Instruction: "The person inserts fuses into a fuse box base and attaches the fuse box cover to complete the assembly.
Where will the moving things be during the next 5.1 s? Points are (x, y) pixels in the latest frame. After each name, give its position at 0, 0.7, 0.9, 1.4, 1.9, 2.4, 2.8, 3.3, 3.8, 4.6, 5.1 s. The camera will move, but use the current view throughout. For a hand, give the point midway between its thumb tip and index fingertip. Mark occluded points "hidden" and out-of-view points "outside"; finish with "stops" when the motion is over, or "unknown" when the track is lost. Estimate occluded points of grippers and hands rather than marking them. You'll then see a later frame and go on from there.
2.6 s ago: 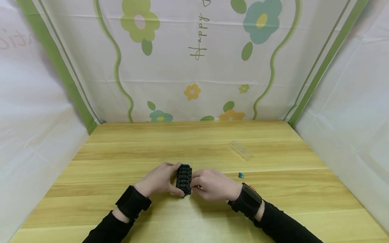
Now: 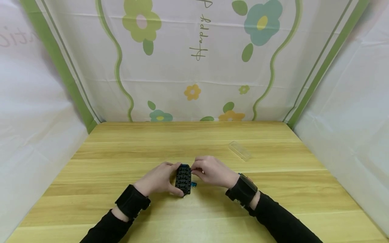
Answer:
small blue blade fuse: (191, 170) (189, 168) (188, 168) (186, 167) (184, 166) (183, 166) (183, 166) (182, 167) (183, 167) (183, 166) hidden
right hand: (191, 174) (189, 171) (188, 171) (186, 169) (185, 169) (184, 169) (184, 169) (183, 170) (183, 170) (184, 171) (185, 167)

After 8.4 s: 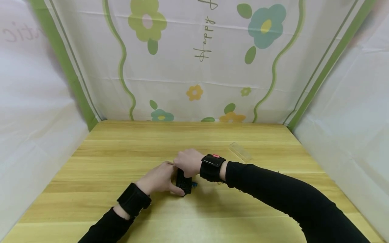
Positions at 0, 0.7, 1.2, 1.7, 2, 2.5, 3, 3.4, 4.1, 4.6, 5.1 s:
right hand: (183, 172) (182, 170) (184, 168) (185, 169) (185, 168) (184, 163) (184, 163) (183, 163) (185, 167) (184, 170) (182, 171)

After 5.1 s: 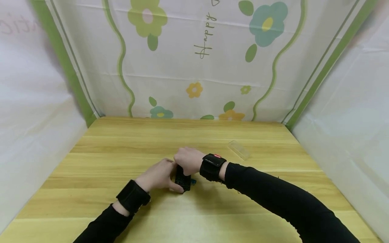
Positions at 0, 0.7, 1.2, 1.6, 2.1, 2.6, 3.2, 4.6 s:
right hand: (182, 169) (185, 167) (184, 167) (184, 163) (184, 164) (185, 161) (190, 164) (195, 172)

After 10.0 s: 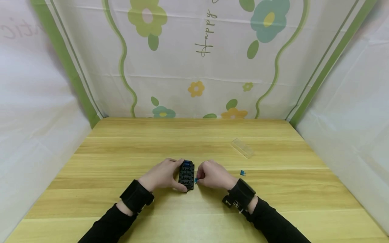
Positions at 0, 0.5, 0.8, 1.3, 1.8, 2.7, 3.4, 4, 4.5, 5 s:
small blue blade fuse: (196, 181) (197, 182) (197, 180) (197, 175) (196, 173) (196, 173) (196, 173) (196, 174) (196, 172) (195, 167)
right hand: (198, 183) (200, 184) (199, 184) (198, 180) (197, 177) (197, 175) (197, 176) (197, 176) (196, 174) (195, 171)

